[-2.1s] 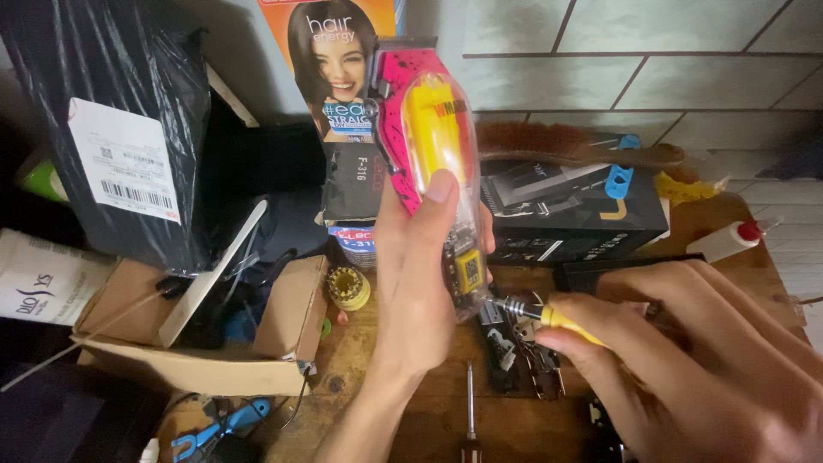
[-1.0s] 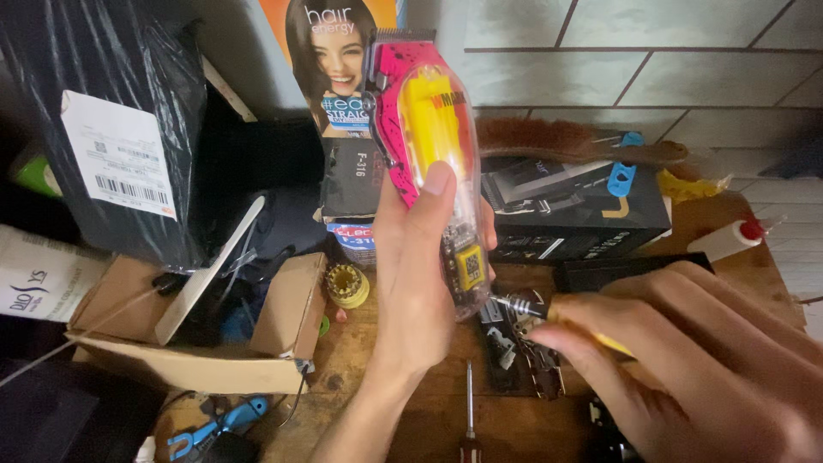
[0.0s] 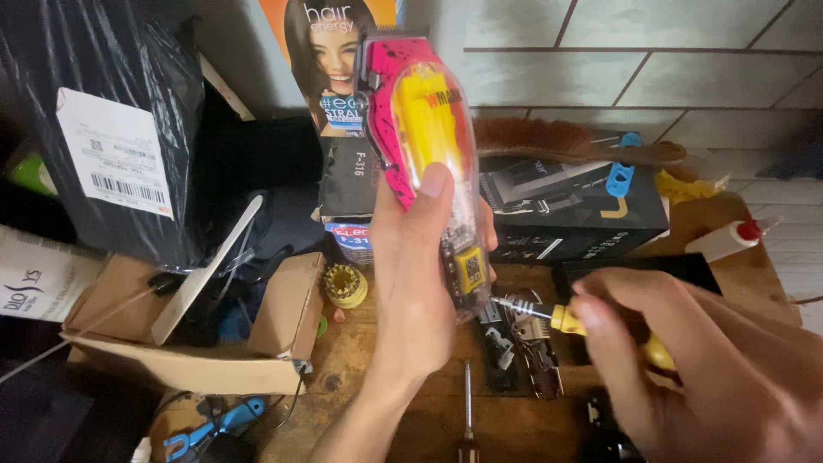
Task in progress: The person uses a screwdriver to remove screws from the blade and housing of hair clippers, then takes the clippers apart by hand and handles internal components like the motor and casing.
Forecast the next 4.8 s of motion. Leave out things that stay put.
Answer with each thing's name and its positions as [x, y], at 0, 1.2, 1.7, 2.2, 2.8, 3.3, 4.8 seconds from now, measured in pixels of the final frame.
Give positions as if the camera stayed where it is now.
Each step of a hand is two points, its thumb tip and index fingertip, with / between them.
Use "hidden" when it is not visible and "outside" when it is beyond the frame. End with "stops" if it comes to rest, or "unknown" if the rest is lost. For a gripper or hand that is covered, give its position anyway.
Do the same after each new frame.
pink and yellow hair clipper: [435, 168] [418, 174] [427, 171] [420, 175] [408, 177] [404, 176] [466, 268]
yellow-handled screwdriver: [594, 327] [595, 315] [581, 319] [589, 317] [578, 307] [590, 301] hidden
left hand: [431, 171]/[458, 166] [405, 164]/[438, 166] [421, 168]/[448, 165] [414, 163]/[443, 167] [390, 168]/[432, 164] [383, 163]/[432, 161] [387, 198]/[455, 217]
right hand: [586, 308]/[595, 279] [565, 335]/[590, 309] [560, 340]/[582, 316] [570, 327]/[588, 296] [576, 315]/[561, 275] [577, 307]/[571, 267] [455, 386]/[451, 374]

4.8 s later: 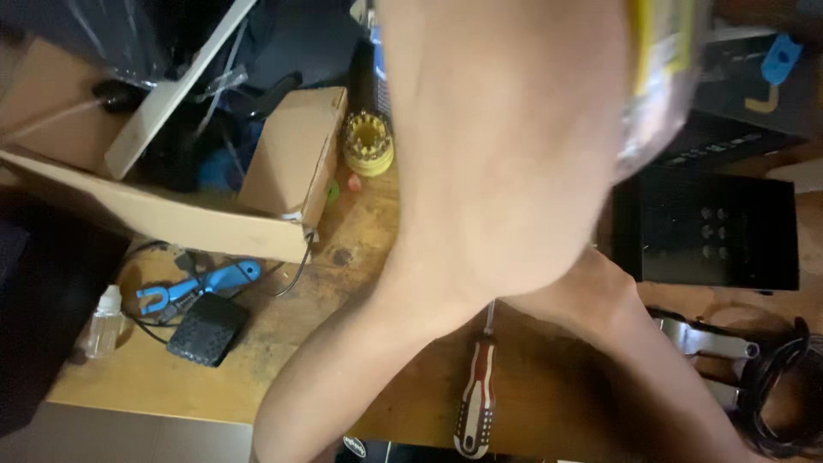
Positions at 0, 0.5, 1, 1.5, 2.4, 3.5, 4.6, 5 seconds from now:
pink and yellow hair clipper: [666, 58] [664, 84] outside outside outside outside outside outside
right hand: [479, 270]/[474, 257] [506, 250]/[494, 232] [748, 113]/[769, 135] [782, 124]/outside outside [731, 129]/outside [786, 104]/outside [624, 233]/[787, 39]

